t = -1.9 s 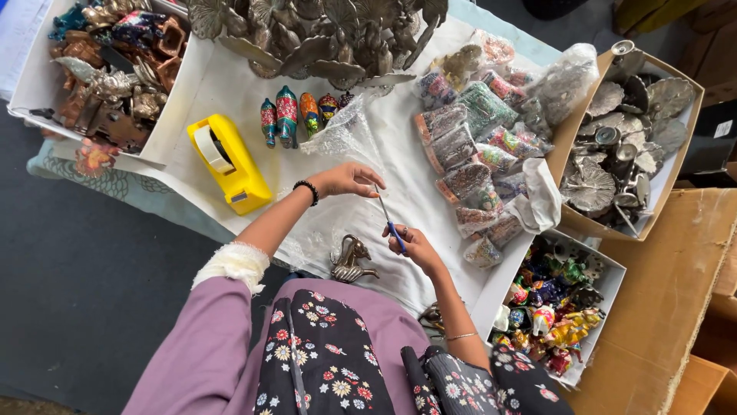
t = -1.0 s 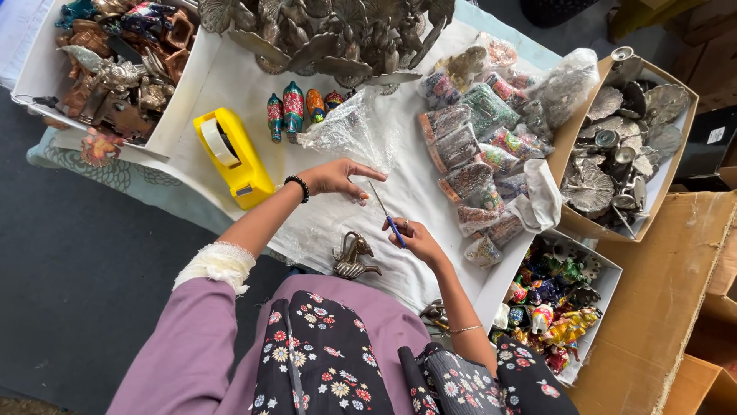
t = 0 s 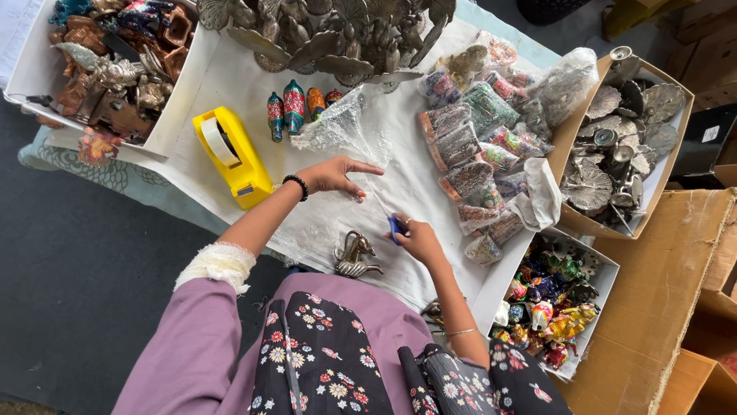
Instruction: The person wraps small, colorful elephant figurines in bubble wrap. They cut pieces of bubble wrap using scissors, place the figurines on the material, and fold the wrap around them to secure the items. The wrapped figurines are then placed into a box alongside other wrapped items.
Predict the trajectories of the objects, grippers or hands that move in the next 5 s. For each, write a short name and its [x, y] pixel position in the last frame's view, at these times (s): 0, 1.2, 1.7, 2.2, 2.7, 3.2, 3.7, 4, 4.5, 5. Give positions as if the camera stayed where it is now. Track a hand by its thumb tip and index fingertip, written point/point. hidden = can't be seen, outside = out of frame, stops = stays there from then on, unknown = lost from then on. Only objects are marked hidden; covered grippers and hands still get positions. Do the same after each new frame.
blue-handled scissors: [391, 222] [419, 237] [419, 237] [452, 261] [464, 273] stops
purple elephant figurine: [348, 107] [348, 107] [348, 107] [348, 107] [348, 107] [348, 107] [348, 109] [349, 110] [386, 153] [395, 180]
clear bubble wrap sheet: [330, 219] [345, 185] [344, 176] [348, 200] [378, 212] [346, 196] [352, 178] [373, 179] [361, 175] [381, 178]
crumpled bubble wrap scrap: [346, 127] [566, 232] [549, 233] stops
left hand: [360, 198]/[382, 174] [401, 168]/[397, 136] [369, 231]/[366, 198] [372, 227]/[392, 214] [364, 211]/[364, 190] [371, 208]/[374, 182] [381, 219]/[393, 189] [399, 220]/[413, 193] [378, 232]/[394, 207] [373, 182]/[378, 174]
right hand: [390, 237]/[391, 221] [552, 257]/[555, 253] [532, 251]/[532, 253] [437, 263]/[436, 248] [408, 214]/[432, 197] [399, 244]/[376, 231] [342, 112]/[360, 101] [358, 115]/[364, 112] [405, 165]/[398, 164] [416, 189]/[412, 177]

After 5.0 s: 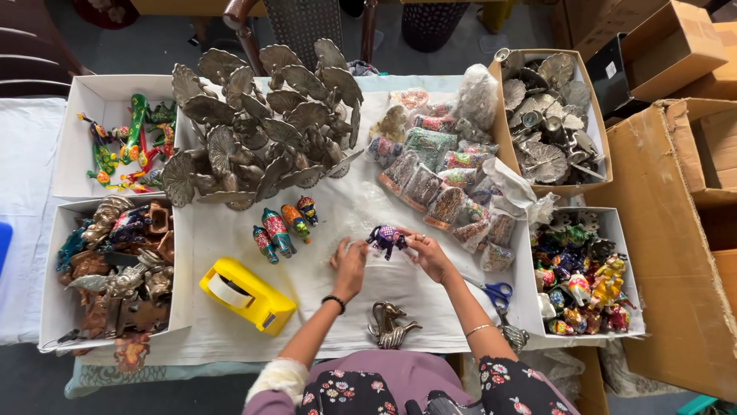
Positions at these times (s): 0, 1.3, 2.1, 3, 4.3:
purple elephant figurine: [387, 240] [383, 255] [387, 253] [379, 256] [379, 257]
left hand: [370, 253]/[370, 244] [367, 287]/[354, 241] [368, 313]/[365, 284] [363, 297]/[373, 292] [349, 278]/[342, 264]
right hand: [407, 240]/[399, 231] [400, 246]/[398, 247] [438, 274]/[421, 278] [389, 264]/[384, 240] [402, 249]/[406, 247]

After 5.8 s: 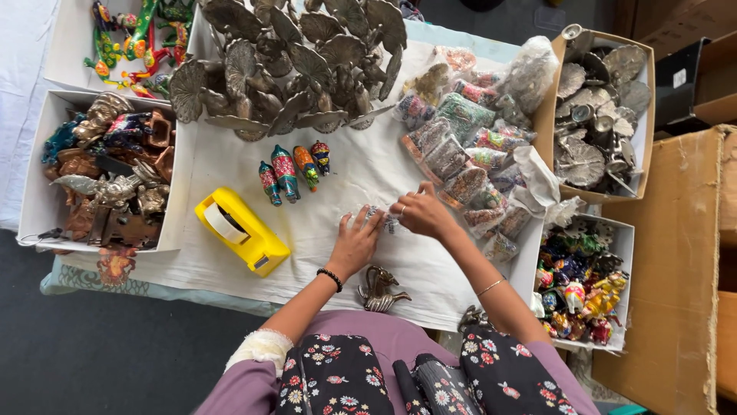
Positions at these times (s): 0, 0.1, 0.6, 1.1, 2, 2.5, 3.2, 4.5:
purple elephant figurine: [381, 217] [380, 214] [387, 220] [397, 224] [379, 204] [380, 208] stops
clear bubble wrap sheet: [375, 216] [371, 212] [380, 222] [393, 223] [385, 204] [386, 208] [383, 210] [389, 205]
left hand: [372, 238]/[383, 214] [373, 239]/[379, 220] [355, 236]/[349, 224] [377, 231]/[389, 227] [379, 226]/[383, 209] [379, 230]/[384, 213] [377, 235]/[383, 216] [383, 232]/[383, 205]
right hand: [396, 217]/[395, 215] [401, 224]/[390, 221] [400, 235]/[381, 229] [410, 247]/[390, 236] [251, 243]/[258, 241] [264, 262]/[280, 239] [388, 225]/[387, 228] [387, 217]/[412, 195]

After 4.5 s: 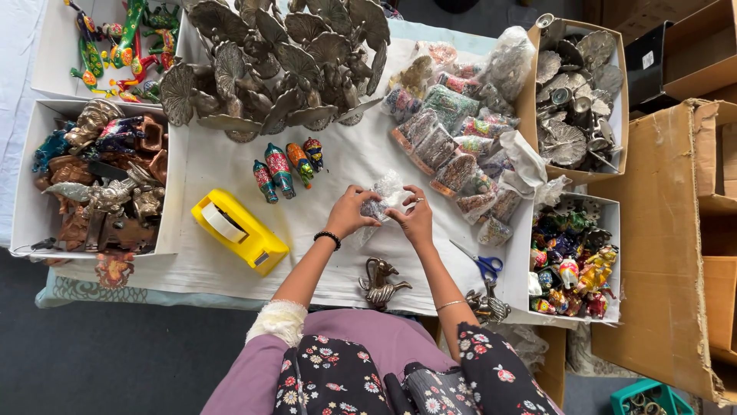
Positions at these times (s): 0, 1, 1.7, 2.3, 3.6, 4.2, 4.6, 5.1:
purple elephant figurine: [377, 205] [384, 194] [385, 190] [385, 189] [387, 197] [380, 203] [388, 208] [387, 202]
left hand: [379, 227]/[378, 200] [383, 205]/[382, 179] [361, 235]/[376, 231] [374, 212]/[371, 200] [387, 212]/[379, 190] [384, 219]/[376, 192] [386, 228]/[388, 205] [388, 223]/[388, 197]
right hand: [382, 211]/[406, 188] [399, 221]/[404, 198] [397, 223]/[390, 214] [392, 224]/[399, 205] [398, 199]/[400, 201] [389, 214]/[402, 196] [398, 195]/[398, 185] [397, 195]/[391, 184]

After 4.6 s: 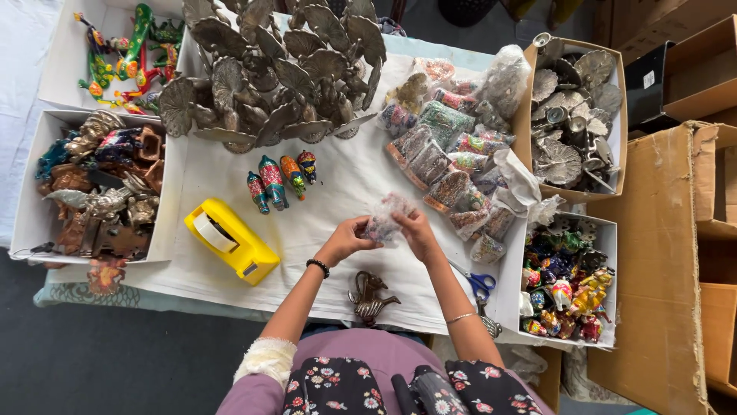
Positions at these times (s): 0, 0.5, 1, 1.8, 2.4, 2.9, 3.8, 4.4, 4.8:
purple elephant figurine: [383, 226] [383, 220] [380, 225] [381, 210] [348, 219] [314, 241] [348, 226] [377, 222] [393, 218]
clear bubble wrap sheet: [387, 221] [386, 217] [385, 223] [385, 210] [351, 217] [317, 240] [350, 227] [377, 220] [394, 215]
left hand: [380, 247]/[384, 223] [383, 242]/[384, 215] [382, 240]/[385, 221] [383, 228]/[383, 206] [342, 224]/[343, 224] [310, 258]/[315, 242] [352, 225]/[351, 219] [376, 212]/[379, 211] [385, 216]/[391, 217]
right hand: [394, 214]/[395, 203] [392, 214]/[387, 202] [390, 226]/[385, 214] [390, 222]/[406, 192] [321, 242]/[326, 239] [246, 252]/[249, 250] [364, 228]/[361, 231] [386, 227]/[388, 222] [392, 219]/[398, 213]

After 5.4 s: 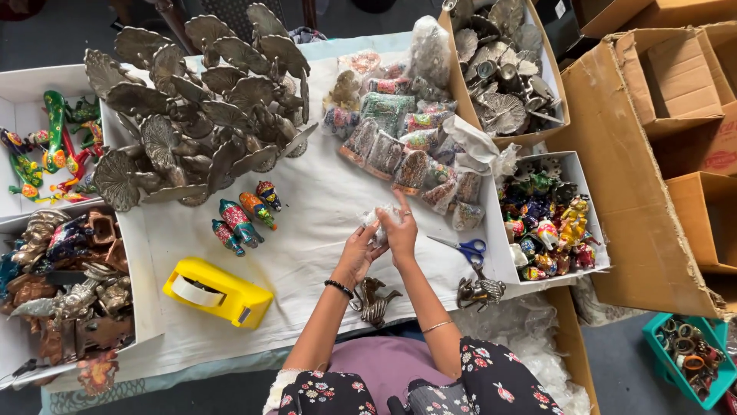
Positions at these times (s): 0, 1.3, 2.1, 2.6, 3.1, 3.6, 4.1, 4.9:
purple elephant figurine: [378, 225] [363, 248] [360, 225] [370, 213] [362, 213] [357, 213] [359, 148] [394, 101]
clear bubble wrap sheet: [378, 222] [365, 248] [360, 225] [370, 213] [362, 213] [357, 213] [359, 148] [394, 101]
left hand: [376, 224]/[380, 222] [342, 243]/[344, 238] [353, 218]/[352, 214] [348, 202]/[369, 195] [351, 208]/[368, 217] [330, 210]/[346, 201] [349, 142]/[354, 137] [417, 116]/[399, 92]
right hand: [380, 210]/[394, 194] [365, 241]/[360, 240] [421, 203]/[418, 194] [379, 229]/[376, 218] [367, 200]/[358, 195] [377, 209]/[368, 210] [381, 237]/[379, 223] [381, 237]/[380, 222]

